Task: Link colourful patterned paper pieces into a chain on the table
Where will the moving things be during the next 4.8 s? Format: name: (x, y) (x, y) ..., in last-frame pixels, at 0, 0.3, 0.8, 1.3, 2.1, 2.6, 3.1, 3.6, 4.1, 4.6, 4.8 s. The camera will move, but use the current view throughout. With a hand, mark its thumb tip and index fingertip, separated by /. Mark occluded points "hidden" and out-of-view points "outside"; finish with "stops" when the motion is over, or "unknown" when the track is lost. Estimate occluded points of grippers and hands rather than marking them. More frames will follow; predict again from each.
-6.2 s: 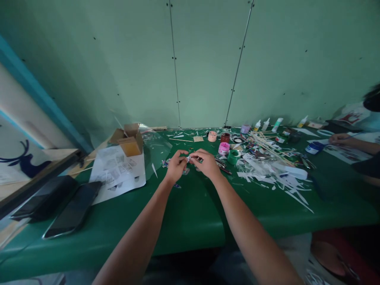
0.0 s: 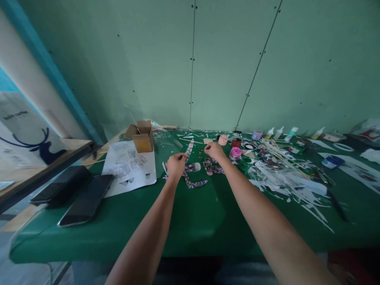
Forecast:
large jointed patterned paper chain: (187, 171) (190, 173) (191, 175) (194, 176) (194, 176) (196, 175) (196, 176) (194, 176) (194, 175) (185, 177) (185, 177)
left hand: (185, 155)/(187, 155) (190, 157)/(193, 159) (192, 158)/(195, 159) (196, 158)/(198, 159) (196, 158)/(199, 159) (196, 159)/(199, 160) (199, 157)/(200, 159) (196, 158)/(198, 158) (195, 160)/(195, 155) (197, 167)/(195, 165) (195, 165)/(195, 167)
right hand: (203, 150)/(203, 150) (206, 151)/(205, 148) (204, 154)/(204, 152) (201, 156)/(199, 155) (201, 157)/(198, 156) (201, 158)/(198, 158) (202, 157)/(199, 156) (202, 158)/(203, 159) (204, 158)/(205, 158) (207, 153)/(207, 157) (209, 153)/(208, 157)

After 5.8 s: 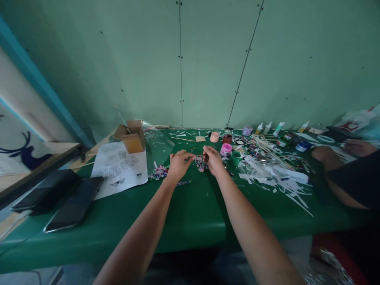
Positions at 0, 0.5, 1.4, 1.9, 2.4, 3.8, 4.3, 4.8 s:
large jointed patterned paper chain: (177, 172) (175, 172) (175, 172) (175, 173) (174, 173) (176, 173) (183, 170) (185, 171)
left hand: (193, 158)/(195, 158) (189, 154)/(189, 152) (191, 157)/(191, 155) (191, 155)/(190, 156) (191, 153)/(190, 154) (181, 164)/(179, 163) (183, 156)/(183, 154) (183, 158)/(185, 157)
right hand: (204, 147)/(205, 150) (199, 150)/(199, 151) (193, 153)/(192, 154) (193, 153)/(192, 155) (194, 153)/(192, 154) (195, 153)/(196, 154) (192, 158)/(191, 157) (192, 158)/(192, 158)

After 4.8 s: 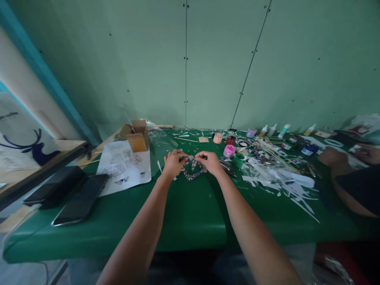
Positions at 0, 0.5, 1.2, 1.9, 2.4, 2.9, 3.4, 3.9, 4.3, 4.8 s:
left hand: (186, 158)/(188, 157) (184, 161)/(181, 149) (188, 158)/(192, 154) (190, 158)/(194, 154) (191, 157)/(194, 153) (191, 157)/(194, 153) (191, 159)/(196, 154) (192, 156)/(193, 154) (190, 156)/(189, 153) (190, 157)/(191, 156)
right hand: (195, 158)/(195, 159) (202, 152)/(201, 151) (194, 158)/(192, 159) (195, 156)/(193, 157) (195, 156)/(193, 156) (196, 156)/(194, 156) (195, 156)/(195, 154) (193, 157)/(193, 156) (194, 159)/(194, 161) (198, 156)/(196, 156)

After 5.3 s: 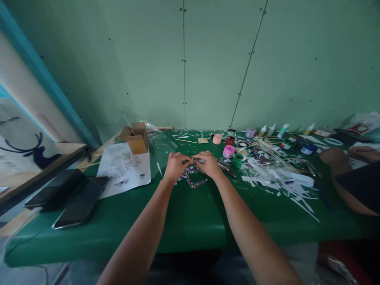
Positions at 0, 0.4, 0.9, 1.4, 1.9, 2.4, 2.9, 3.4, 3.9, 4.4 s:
left hand: (191, 161)/(192, 162) (191, 161)/(192, 162) (191, 162)/(191, 163) (192, 161)/(193, 157) (190, 161)/(191, 160) (191, 160)/(192, 154) (188, 161)/(193, 158) (188, 160)/(192, 160) (192, 159)/(193, 160) (187, 155)/(181, 148)
right hand: (195, 161)/(191, 158) (195, 160)/(190, 158) (195, 160)/(190, 158) (195, 160)/(190, 160) (196, 159)/(193, 160) (196, 159)/(193, 157) (195, 160)/(193, 159) (195, 161)/(192, 159) (195, 158)/(193, 157) (201, 153)/(200, 151)

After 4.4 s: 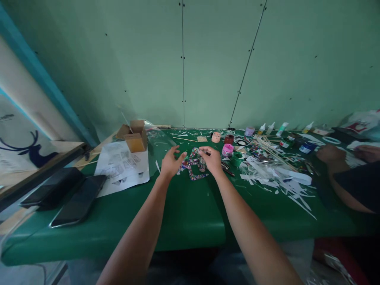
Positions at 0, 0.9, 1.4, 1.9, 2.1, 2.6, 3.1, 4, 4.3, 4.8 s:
large jointed patterned paper chain: (192, 166) (181, 145) (186, 147) (191, 147) (193, 146) (186, 154) (172, 151) (170, 153) (173, 154) (174, 154)
left hand: (186, 153)/(180, 146) (180, 147)/(180, 154) (182, 150)/(181, 154) (186, 152)/(184, 153) (189, 156)/(188, 154) (192, 162)/(191, 157) (181, 149)/(178, 155) (172, 149)/(170, 153) (175, 147)/(172, 152) (182, 151)/(179, 153)
right hand: (200, 151)/(199, 150) (200, 151)/(200, 151) (202, 149)/(202, 151) (207, 147)/(206, 149) (206, 148)/(206, 150) (203, 148)/(202, 152) (211, 148)/(207, 148) (212, 152)/(207, 150) (204, 156)/(207, 155) (199, 165)/(207, 161)

